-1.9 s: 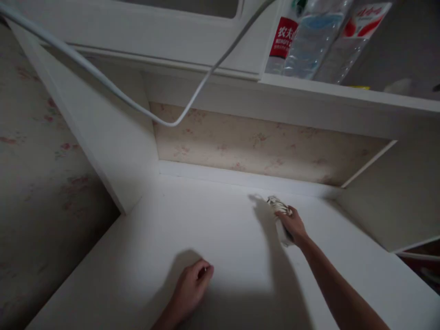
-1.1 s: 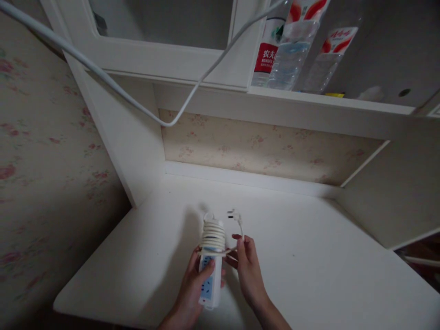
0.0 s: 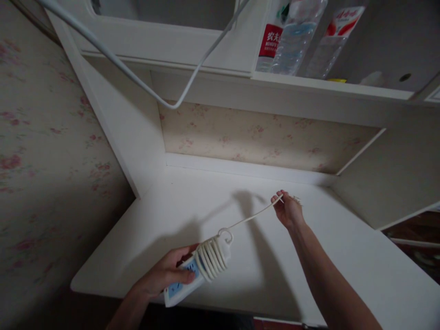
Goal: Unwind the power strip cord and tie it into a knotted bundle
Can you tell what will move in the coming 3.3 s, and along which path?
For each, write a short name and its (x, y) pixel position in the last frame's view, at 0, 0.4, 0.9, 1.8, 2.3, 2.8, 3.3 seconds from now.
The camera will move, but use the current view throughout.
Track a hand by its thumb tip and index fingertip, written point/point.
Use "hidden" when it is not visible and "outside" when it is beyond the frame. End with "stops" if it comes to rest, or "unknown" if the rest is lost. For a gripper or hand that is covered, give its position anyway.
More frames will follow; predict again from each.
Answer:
white power strip with blue sockets and cord: (196, 270) (175, 249) (178, 248) (180, 252) (191, 250) (184, 249) (191, 260)
left hand: (194, 277)/(204, 253) (179, 243)/(182, 245) (180, 243)/(182, 243) (184, 248)/(187, 244) (194, 245)/(198, 242) (186, 247)/(190, 242) (192, 259)/(199, 249)
right hand: (282, 191)/(282, 191) (296, 189)/(298, 191) unknown

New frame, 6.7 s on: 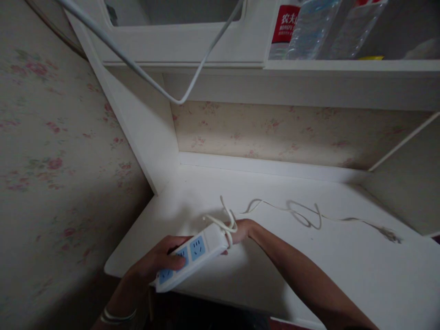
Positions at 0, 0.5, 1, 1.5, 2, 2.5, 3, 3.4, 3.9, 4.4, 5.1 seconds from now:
white power strip with blue sockets and cord: (192, 257) (148, 237) (152, 226) (168, 221) (172, 218) (176, 207) (175, 208) (176, 209) (182, 210) (178, 210) (177, 211)
left hand: (185, 265)/(201, 249) (154, 236)/(157, 231) (156, 226)/(157, 223) (170, 219)/(169, 218) (175, 214)/(172, 212) (177, 207)/(174, 208) (176, 207)/(173, 208) (215, 213)/(215, 202) (276, 227)/(275, 205) (235, 210)/(231, 220) (216, 204)/(217, 198)
right hand: (212, 235)/(212, 232) (284, 169)/(283, 174) (312, 190)/(310, 194) (300, 221)/(297, 219) (302, 236)/(295, 227) (302, 241)/(292, 233) unknown

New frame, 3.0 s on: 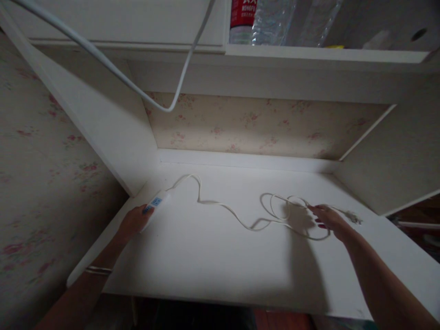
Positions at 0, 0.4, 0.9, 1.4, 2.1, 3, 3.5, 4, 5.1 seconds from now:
left hand: (153, 208)/(151, 210) (191, 213)/(191, 201) (249, 222)/(248, 200) (207, 208)/(204, 219) (187, 203)/(190, 197) (244, 238)/(245, 255) (235, 266)/(236, 270) (229, 228)/(234, 237) (214, 219)/(212, 224)

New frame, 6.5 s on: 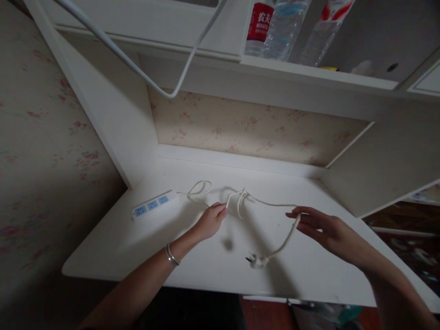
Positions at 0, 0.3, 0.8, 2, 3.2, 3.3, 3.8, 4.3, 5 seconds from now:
white power strip with blue sockets and cord: (153, 205) (153, 205) (152, 204) (151, 198) (151, 200) (151, 199) (151, 200) (149, 199) (149, 195)
left hand: (227, 210)/(227, 220) (219, 205)/(219, 211) (207, 201)/(207, 197) (190, 231)/(199, 227) (204, 237)/(208, 232) (202, 227)/(206, 231) (203, 215)/(208, 220) (202, 215)/(211, 227) (194, 205)/(183, 215)
right hand: (298, 226)/(292, 216) (290, 214)/(297, 225) (245, 214)/(241, 210) (259, 189)/(258, 192) (205, 229)/(200, 228) (207, 231)/(199, 234) (211, 218)/(210, 211) (211, 212)/(211, 210) (239, 200)/(244, 213)

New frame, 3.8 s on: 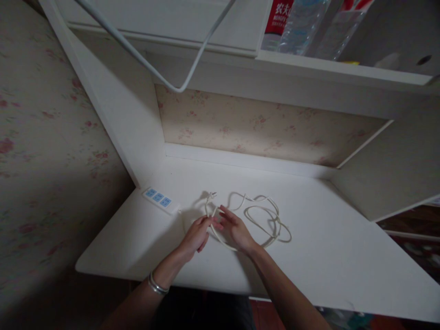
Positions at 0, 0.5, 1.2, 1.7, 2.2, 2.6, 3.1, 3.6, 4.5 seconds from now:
white power strip with blue sockets and cord: (160, 200) (159, 199) (160, 196) (165, 194) (164, 189) (165, 194) (169, 200) stops
left hand: (213, 216)/(217, 221) (212, 216)/(221, 228) (204, 206)/(193, 216) (166, 188)/(162, 200) (193, 191)/(197, 186) (220, 202)/(222, 198) (215, 211)/(222, 225) (213, 208)/(218, 201) (204, 202)/(209, 203)
right hand: (220, 219)/(219, 211) (222, 213)/(221, 211) (251, 202)/(256, 216) unknown

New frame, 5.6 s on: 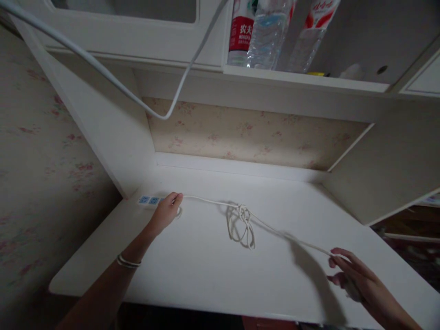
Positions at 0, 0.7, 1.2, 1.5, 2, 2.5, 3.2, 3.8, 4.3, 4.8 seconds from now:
white power strip with blue sockets and cord: (155, 201) (149, 207) (143, 208) (146, 208) (145, 208) (146, 206) (151, 200) (150, 202) (157, 215) (158, 214)
left hand: (184, 195)/(183, 203) (201, 209)/(202, 207) (194, 217)/(197, 223) (187, 210)/(195, 208) (193, 213)/(199, 220) (186, 212)/(186, 220) (186, 215)/(187, 217) (181, 218)/(186, 214) unknown

